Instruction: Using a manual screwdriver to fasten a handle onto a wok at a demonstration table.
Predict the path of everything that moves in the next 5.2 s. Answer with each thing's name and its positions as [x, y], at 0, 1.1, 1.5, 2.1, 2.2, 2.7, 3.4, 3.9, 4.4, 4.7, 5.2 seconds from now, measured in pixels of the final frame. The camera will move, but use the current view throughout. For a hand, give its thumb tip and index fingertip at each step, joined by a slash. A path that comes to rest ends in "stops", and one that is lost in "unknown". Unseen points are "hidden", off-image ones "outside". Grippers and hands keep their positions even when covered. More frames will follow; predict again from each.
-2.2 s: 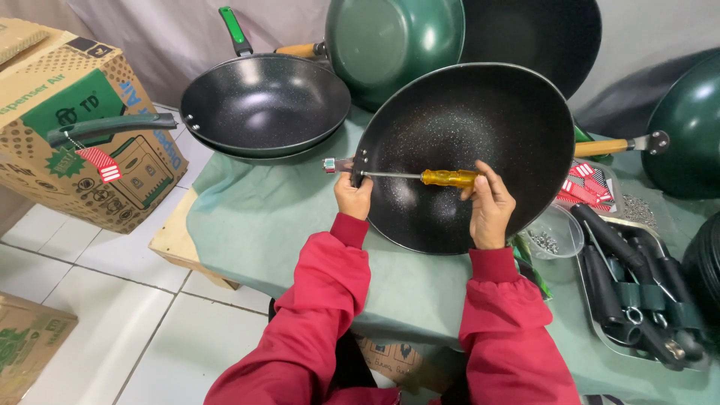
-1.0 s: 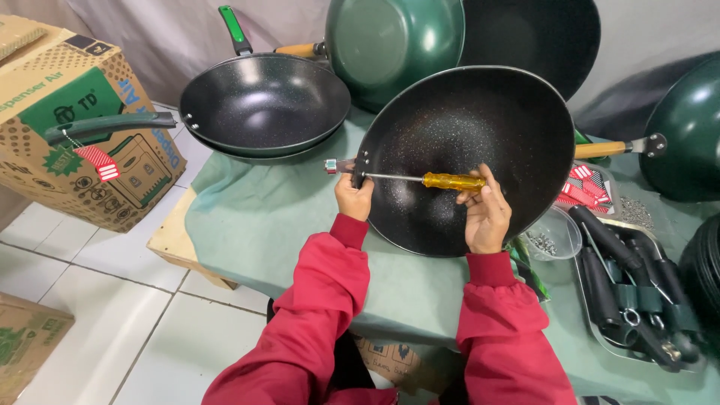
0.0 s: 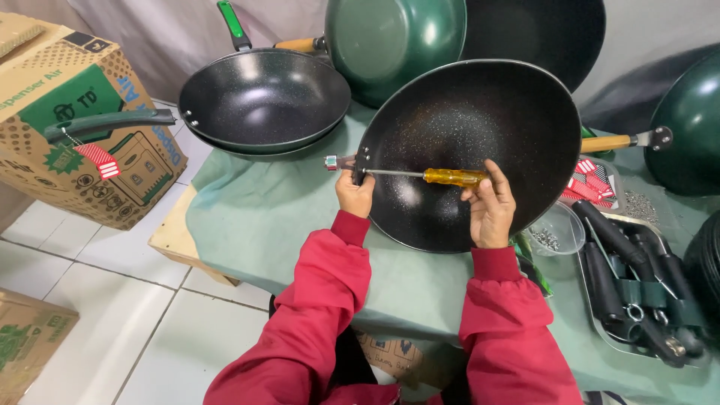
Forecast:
right hand: [484, 181]/[490, 162] [479, 182]/[485, 161] [481, 180]/[482, 164] [480, 182]/[485, 165] [479, 181]/[480, 167] [482, 182]/[491, 160] [485, 184]/[488, 163] [485, 178]/[479, 168] [485, 182]/[484, 166] [482, 182]/[483, 164] [484, 181]/[478, 171]

